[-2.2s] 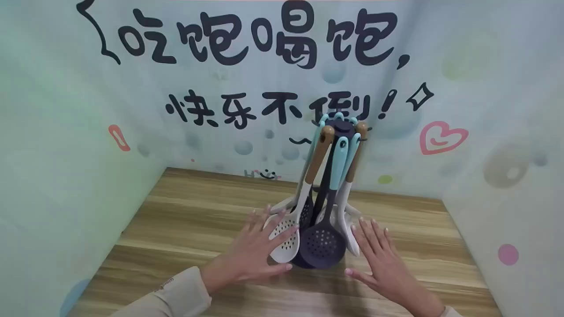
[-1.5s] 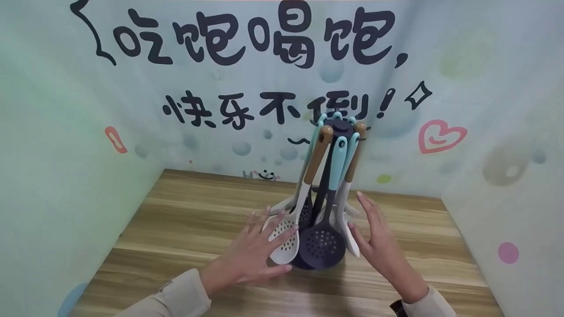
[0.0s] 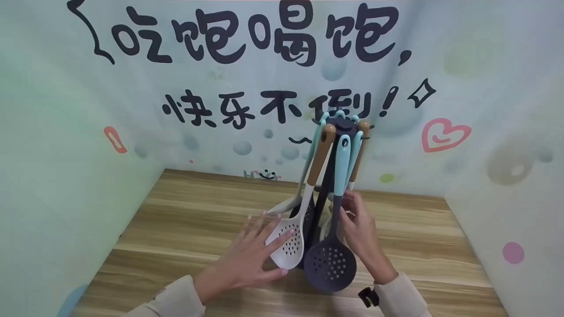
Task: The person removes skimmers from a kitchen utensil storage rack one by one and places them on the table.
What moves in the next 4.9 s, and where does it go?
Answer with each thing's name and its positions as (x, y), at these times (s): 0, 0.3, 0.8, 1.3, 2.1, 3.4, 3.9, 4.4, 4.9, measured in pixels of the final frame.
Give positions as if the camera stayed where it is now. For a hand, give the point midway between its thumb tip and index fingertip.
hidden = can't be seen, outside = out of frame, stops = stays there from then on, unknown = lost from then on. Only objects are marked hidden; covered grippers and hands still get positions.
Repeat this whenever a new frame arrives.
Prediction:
beige skimmer with teal handle: (344, 188) (344, 190) (343, 192) (349, 197) (367, 213) (398, 239) (398, 239) (386, 224) (372, 225)
right hand: (337, 193) (336, 194) (337, 196) (341, 198) (354, 213) (386, 233) (387, 232) (377, 218) (368, 213)

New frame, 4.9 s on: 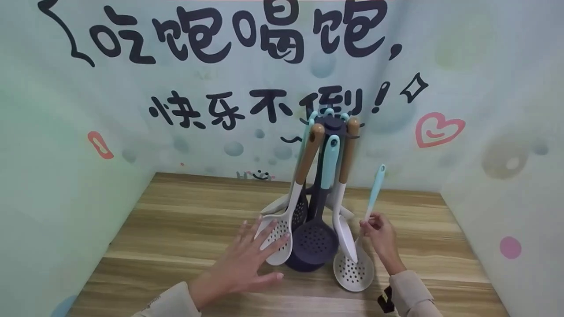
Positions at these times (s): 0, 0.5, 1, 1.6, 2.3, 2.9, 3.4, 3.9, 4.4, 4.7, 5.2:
beige skimmer with teal handle: (364, 227) (363, 226) (353, 227) (350, 231) (345, 220) stops
left hand: (285, 248) (282, 248) (280, 247) (279, 248) (281, 247) (282, 246) (288, 243) (299, 226) (311, 187) (318, 182) (318, 194)
right hand: (363, 212) (363, 210) (351, 220) (345, 228) (357, 210) (356, 191) (330, 187) (324, 177) (311, 173) (310, 172) (306, 178)

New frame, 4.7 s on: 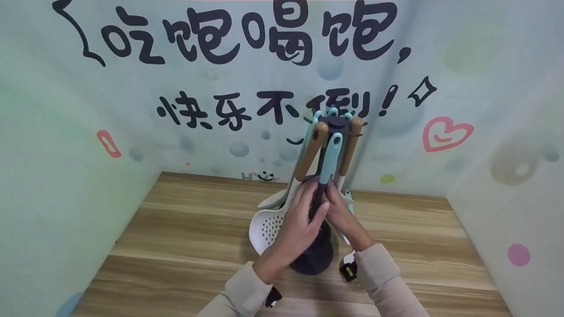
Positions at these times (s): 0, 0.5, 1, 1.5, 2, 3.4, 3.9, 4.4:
dark skimmer with teal handle: (318, 197) (321, 203) (318, 209) (311, 209) (265, 206) (260, 218) (260, 226) (260, 228)
left hand: (324, 185) (324, 197) (324, 201) (319, 201) (271, 190) (264, 203) (272, 233) (274, 242)

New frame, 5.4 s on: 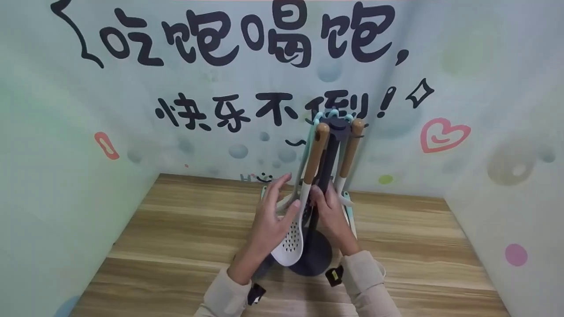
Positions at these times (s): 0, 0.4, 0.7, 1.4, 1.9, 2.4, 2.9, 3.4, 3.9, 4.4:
white skimmer with wooden handle: (304, 195) (303, 194) (298, 198) (290, 199) (291, 199) (287, 200) (282, 202) (257, 205) (221, 208) (217, 213)
left hand: (292, 180) (308, 171) (309, 173) (301, 177) (303, 176) (300, 177) (295, 178) (264, 175) (227, 176) (217, 183)

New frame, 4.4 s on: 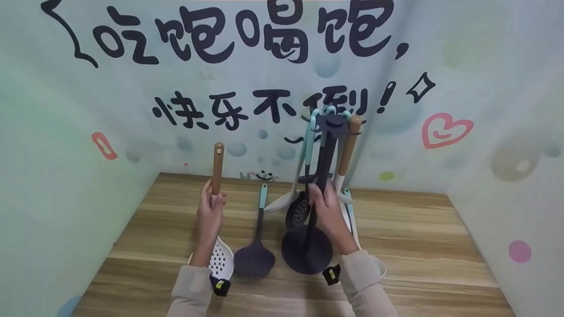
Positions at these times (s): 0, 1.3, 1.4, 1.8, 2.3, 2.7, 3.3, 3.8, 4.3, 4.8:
white skimmer with wooden handle: (215, 212) (225, 227) stops
dark skimmer with teal handle: (308, 173) (308, 173) (308, 173) (308, 173) (308, 173) (308, 173) (308, 173) (307, 172) (304, 177) (293, 179)
left hand: (215, 182) (234, 231) (233, 240) (232, 247) (233, 236) (241, 211) (288, 178) (304, 168) (306, 179) (295, 182)

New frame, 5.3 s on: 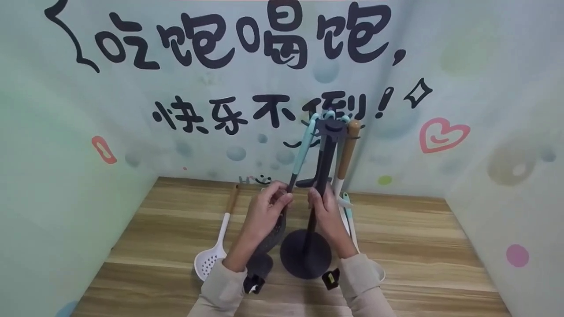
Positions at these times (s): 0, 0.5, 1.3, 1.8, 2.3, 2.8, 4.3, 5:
dark skimmer with teal handle: (291, 185) (290, 186) (286, 185) (281, 184) (254, 186) (212, 189) (190, 221) (193, 229)
left hand: (291, 186) (290, 186) (288, 185) (282, 183) (257, 183) (215, 180) (187, 213) (197, 220)

